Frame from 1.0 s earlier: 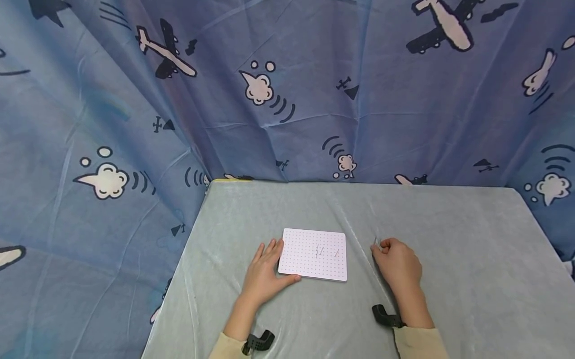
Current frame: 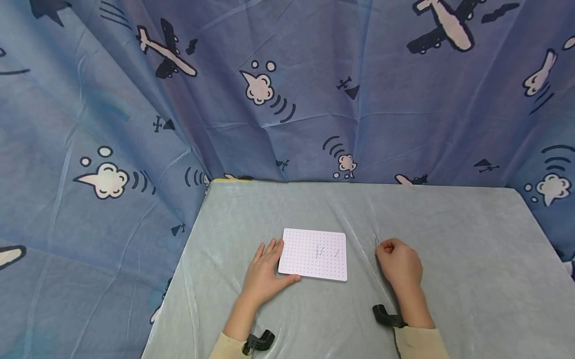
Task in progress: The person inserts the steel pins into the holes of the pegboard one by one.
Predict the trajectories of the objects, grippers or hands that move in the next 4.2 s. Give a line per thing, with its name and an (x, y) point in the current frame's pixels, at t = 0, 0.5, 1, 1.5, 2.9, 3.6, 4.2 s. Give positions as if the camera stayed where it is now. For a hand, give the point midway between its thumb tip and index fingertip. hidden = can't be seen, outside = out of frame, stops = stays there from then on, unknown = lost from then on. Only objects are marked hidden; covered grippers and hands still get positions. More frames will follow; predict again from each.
thin steel pin: hidden hidden (385, 244) (366, 245) (339, 253) stops
right hand: (391, 248) (392, 243) (397, 240) (376, 240) (349, 254) (348, 255) (360, 250)

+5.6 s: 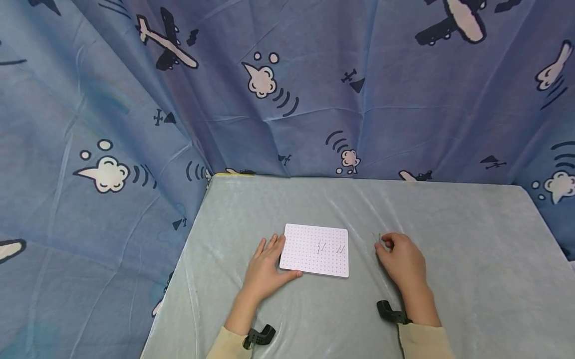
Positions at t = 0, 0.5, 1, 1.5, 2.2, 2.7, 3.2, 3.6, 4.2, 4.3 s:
thin steel pin: hidden hidden (377, 239) (380, 237) (351, 245) (345, 247) stops
right hand: (389, 242) (390, 244) (391, 244) (391, 237) (362, 242) (358, 245) stops

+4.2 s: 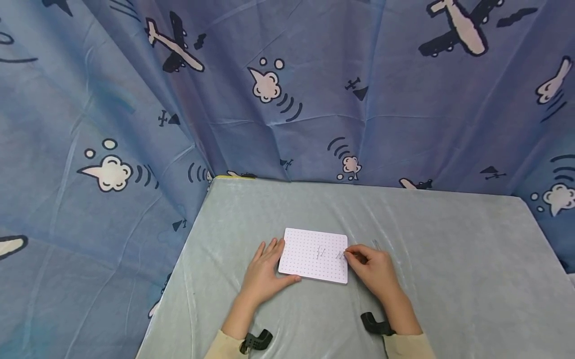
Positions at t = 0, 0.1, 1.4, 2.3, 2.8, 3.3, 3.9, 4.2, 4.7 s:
thin steel pin: hidden hidden hidden hidden (376, 254) (380, 249) (364, 247) (353, 255) (340, 259)
right hand: (355, 253) (355, 253) (391, 247) (389, 252) (391, 256) (393, 248) (375, 245) (365, 252) (351, 259)

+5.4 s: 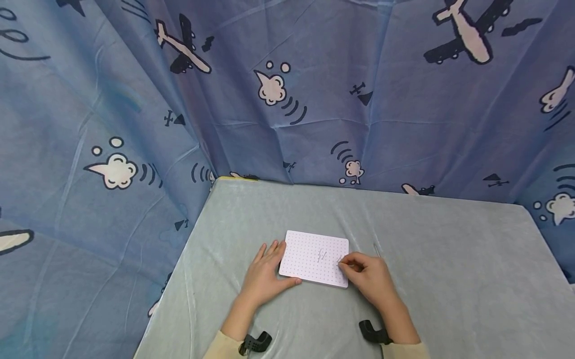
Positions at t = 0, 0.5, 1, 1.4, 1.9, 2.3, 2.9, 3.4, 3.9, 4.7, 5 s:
thin steel pin: hidden hidden hidden hidden hidden hidden (376, 253) (376, 252) (375, 252) (345, 262) (336, 266)
right hand: (349, 265) (348, 265) (363, 260) (383, 253) (388, 254) (388, 256) (388, 257) (388, 256) (387, 251) (356, 263) (347, 267)

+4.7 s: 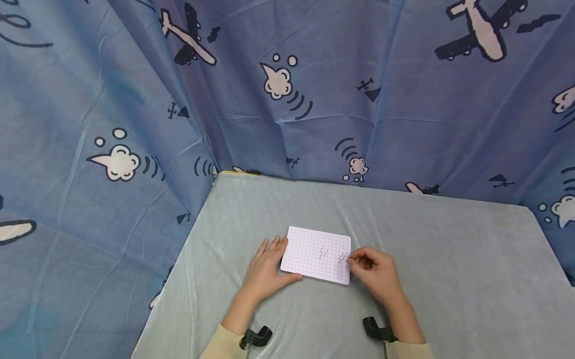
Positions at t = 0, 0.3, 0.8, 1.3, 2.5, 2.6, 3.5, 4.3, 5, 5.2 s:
thin steel pin: (348, 260) (339, 264) stops
right hand: (358, 261) (350, 265) (348, 265) (346, 266) (347, 267) (349, 266) (387, 251) (389, 255) stops

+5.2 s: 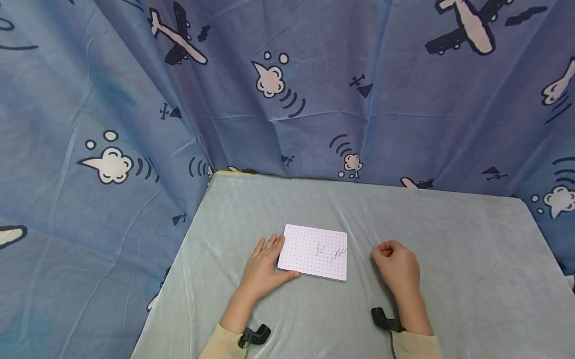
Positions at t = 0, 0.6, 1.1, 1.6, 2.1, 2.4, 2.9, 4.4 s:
thin steel pin: (374, 251) (364, 254) (352, 256) (345, 258) stops
right hand: (388, 252) (375, 250) (362, 254) (355, 257) (354, 259) (354, 259) (353, 260) (383, 248)

